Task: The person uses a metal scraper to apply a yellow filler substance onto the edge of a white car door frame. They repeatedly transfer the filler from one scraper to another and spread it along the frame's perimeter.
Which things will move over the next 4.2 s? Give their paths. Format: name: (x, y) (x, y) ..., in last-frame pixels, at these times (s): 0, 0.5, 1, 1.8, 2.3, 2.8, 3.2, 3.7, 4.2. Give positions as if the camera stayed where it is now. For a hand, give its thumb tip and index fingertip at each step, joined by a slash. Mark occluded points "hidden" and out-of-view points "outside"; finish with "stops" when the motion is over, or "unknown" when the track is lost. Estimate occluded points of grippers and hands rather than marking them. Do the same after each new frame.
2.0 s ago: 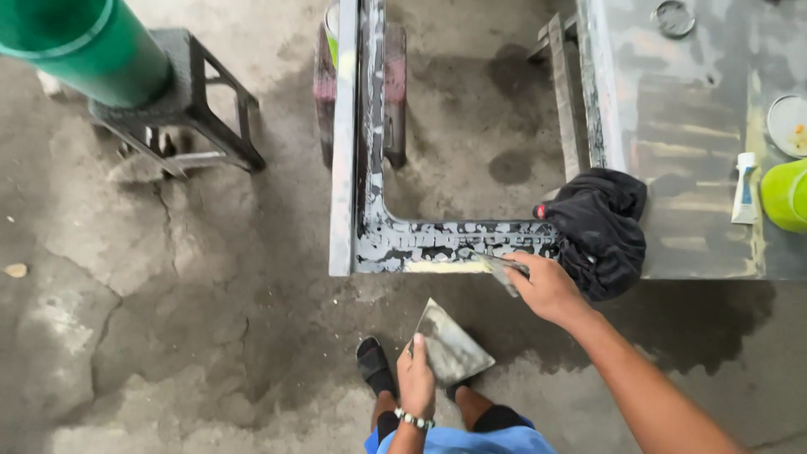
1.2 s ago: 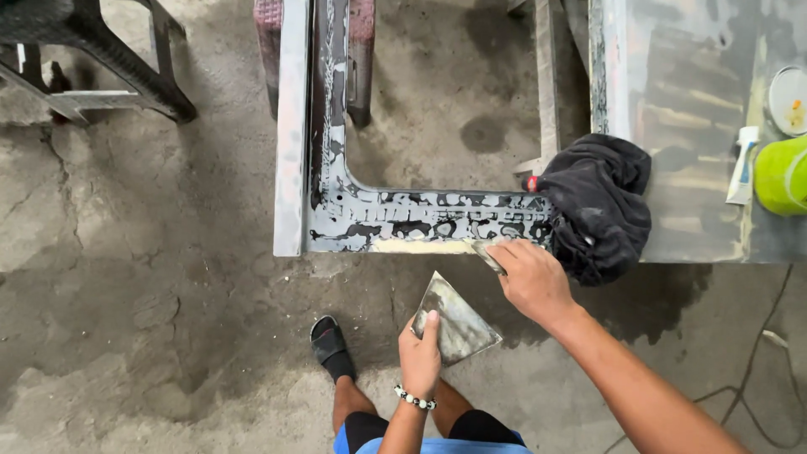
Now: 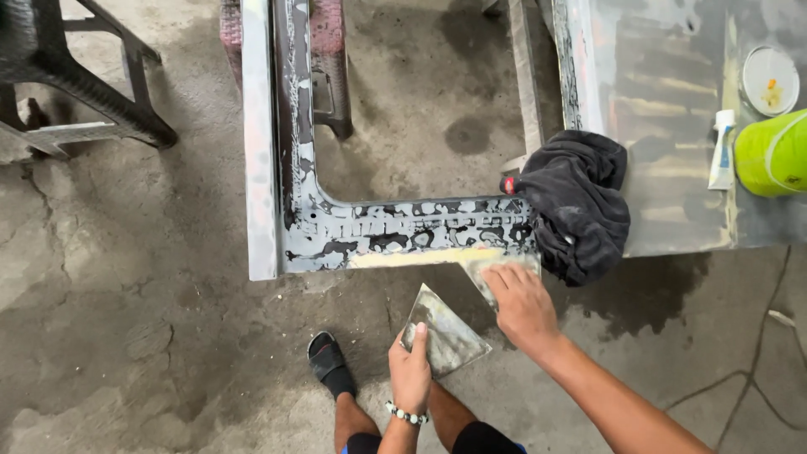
larger stained metal scraper: (443, 333) (439, 334) (425, 336) (413, 330) (410, 332) (411, 332) (416, 333) (384, 315) (390, 357)
smaller gray metal scraper: (496, 275) (486, 277) (476, 274) (460, 272) (459, 270) (473, 284) (476, 290) (482, 374) (449, 268)
left hand: (421, 325)/(431, 330) (416, 327)/(425, 327) (401, 328)/(412, 330) (391, 322)/(399, 324) (387, 325)/(397, 323) (389, 324)/(400, 325) (393, 327)/(403, 325) (367, 314)/(374, 310) (377, 360)/(377, 351)
right hand: (506, 296)/(488, 272) (493, 298)/(476, 274) (483, 296)/(467, 272) (464, 292)/(449, 270) (461, 288)/(448, 271) (487, 304)/(469, 283) (483, 304)/(475, 285) (484, 374)/(483, 355) (459, 279)/(448, 256)

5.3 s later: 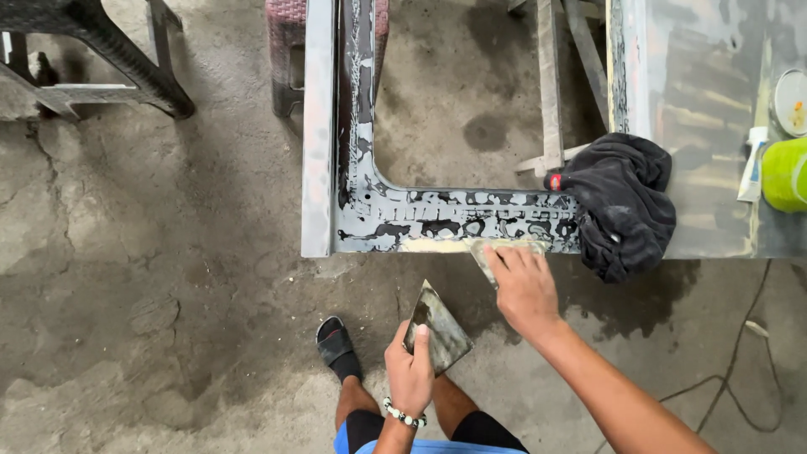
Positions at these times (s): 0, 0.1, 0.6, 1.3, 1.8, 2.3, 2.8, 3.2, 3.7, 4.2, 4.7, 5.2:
larger stained metal scraper: (436, 329) (436, 327) (440, 326) (462, 323) (491, 319) (502, 319) (499, 316) (490, 316) (477, 320) (444, 323) (414, 336) (404, 336)
smaller gray metal scraper: (504, 259) (502, 264) (520, 266) (536, 259) (541, 272) (556, 266) (555, 271) (547, 262) (534, 266) (494, 322) (490, 323) (449, 361)
left hand: (423, 325)/(428, 327) (422, 324)/(426, 324) (425, 322)/(429, 319) (449, 320)/(452, 319) (480, 315)/(479, 310) (491, 314)/(491, 315) (480, 310)/(484, 310) (471, 312)/(476, 312) (457, 316)/(463, 315) (427, 316)/(430, 309) (394, 328)/(396, 312) (398, 344)/(391, 341)
right hand: (503, 280)/(488, 248) (503, 286)/(488, 255) (523, 289)/(507, 256) (534, 284)/(520, 258) (540, 288)/(530, 263) (555, 289)/(545, 267) (561, 293)/(545, 271) (546, 285)/(535, 261) (533, 284)/(522, 268) (502, 342)/(494, 322) (503, 336)/(500, 308) (460, 368)/(455, 345)

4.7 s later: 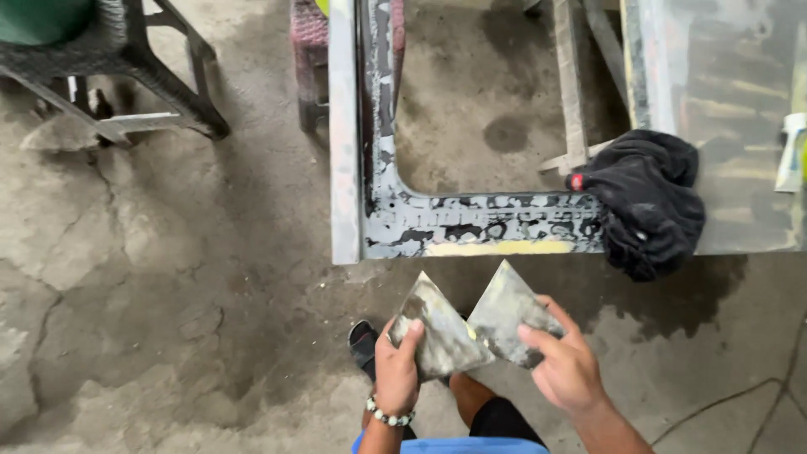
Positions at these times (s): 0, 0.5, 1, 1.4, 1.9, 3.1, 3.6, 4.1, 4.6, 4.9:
larger stained metal scraper: (438, 332) (427, 331) (452, 350) (465, 332) (460, 330) (449, 323) (439, 321) (433, 322) (411, 310) (432, 332)
smaller gray metal scraper: (513, 318) (475, 359) (523, 261) (518, 252) (521, 257) (498, 263) (486, 258) (479, 302) (490, 361) (465, 338)
left hand: (417, 324)/(419, 310) (422, 339)/(415, 336) (442, 351)/(441, 350) (455, 330)/(457, 339) (448, 326)/(450, 331) (435, 319)/(439, 326) (425, 317)/(431, 325) (406, 317)/(418, 317) (388, 310)/(399, 310) (430, 334)/(428, 323)
right hand: (526, 330)/(523, 302) (486, 365)/(481, 343) (529, 282)/(517, 252) (519, 274)/(506, 246) (516, 280)/(499, 249) (492, 286)/(478, 254) (477, 289)/(464, 256) (487, 319)/(472, 287) (500, 355)/(493, 341) (475, 337)/(467, 325)

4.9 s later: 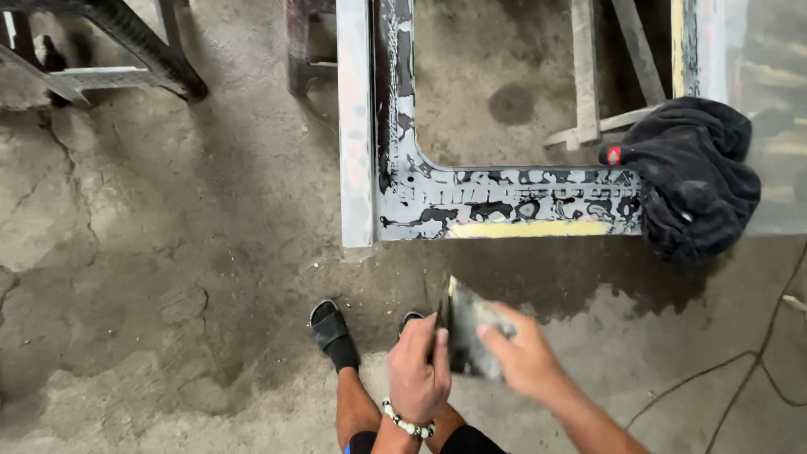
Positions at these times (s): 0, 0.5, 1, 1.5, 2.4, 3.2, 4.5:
larger stained metal scraper: (444, 328) (443, 323) (441, 320) (439, 317) (437, 315) (443, 311) (490, 315)
smaller gray metal scraper: (474, 330) (499, 239) (506, 249) (502, 245) (502, 244) (527, 239) (582, 244)
left hand: (442, 330)/(440, 318) (433, 325)/(436, 322) (431, 321)/(435, 317) (428, 317)/(432, 313) (425, 314)/(429, 314) (431, 310)/(433, 313) (479, 310)/(481, 313)
right hand: (485, 330)/(476, 316) (510, 260)/(493, 228) (505, 276)/(488, 243) (492, 277)/(479, 243) (493, 270)/(479, 239) (522, 264)/(505, 236) (573, 273)/(557, 244)

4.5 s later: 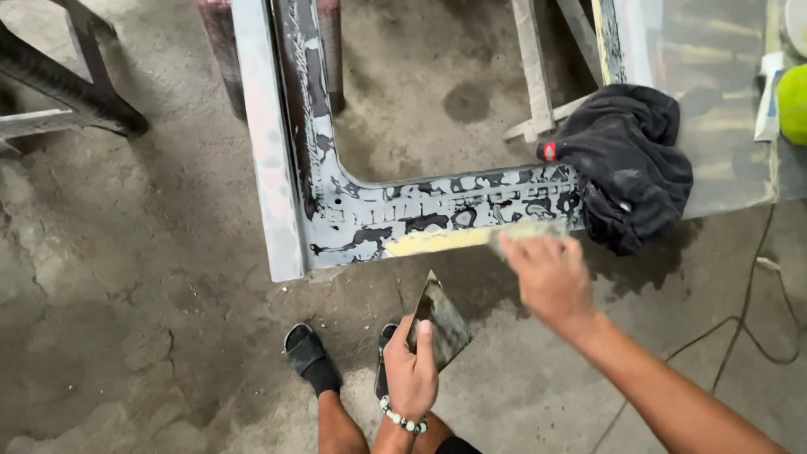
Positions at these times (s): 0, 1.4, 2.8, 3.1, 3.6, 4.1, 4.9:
larger stained metal scraper: (438, 324) (489, 310) (444, 314) (482, 385) (444, 317) (497, 323) (503, 323)
smaller gray metal scraper: (527, 240) (554, 251) (527, 360) (609, 270) (526, 361) (535, 300) (562, 230)
left hand: (425, 322)/(430, 323) (477, 306)/(477, 315) (409, 309)/(420, 305) (455, 346)/(479, 341) (418, 317)/(407, 304) (494, 340)/(492, 334) (495, 330)/(494, 324)
right hand: (522, 270)/(501, 242) (556, 274)/(539, 245) (547, 363)/(541, 346) (625, 244)/(599, 263) (544, 363)/(537, 357) (547, 315)/(547, 292) (569, 255)/(547, 224)

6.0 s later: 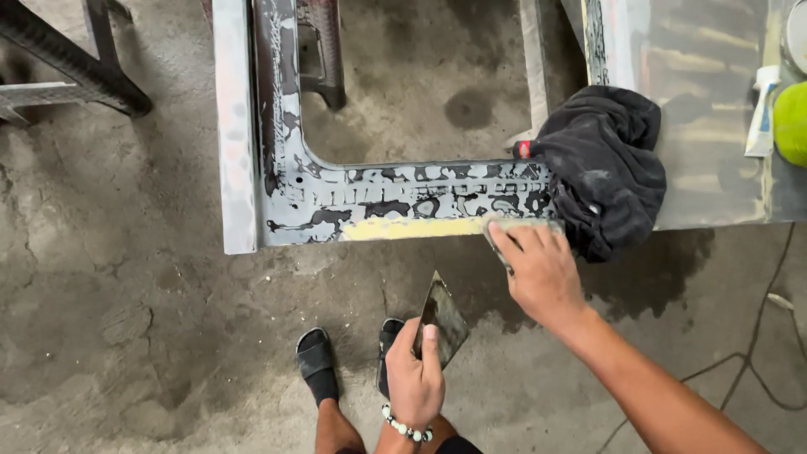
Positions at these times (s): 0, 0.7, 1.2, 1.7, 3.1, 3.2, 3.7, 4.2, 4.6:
larger stained metal scraper: (441, 323) (439, 319) (405, 324) (370, 338) (357, 363) (341, 356) (307, 345) (345, 360) (332, 356)
smaller gray metal scraper: (517, 237) (520, 247) (480, 372) (467, 354) (398, 313) (394, 307) (411, 379) (402, 309) (396, 238)
left hand: (428, 325)/(432, 323) (423, 319)/(429, 315) (368, 317)/(382, 306) (330, 332)/(347, 319) (339, 363)/(346, 367) (309, 353)/(332, 354) (264, 345)/(292, 340) (332, 370)/(339, 363) (316, 363)/(324, 354)
right hand: (512, 263)/(493, 225) (522, 281)/(495, 243) (489, 371)/(480, 346) (483, 344)/(483, 331) (404, 321)/(403, 296) (400, 313)/(399, 289) (417, 376)/(420, 362) (407, 317)/(411, 291) (405, 259)/(390, 234)

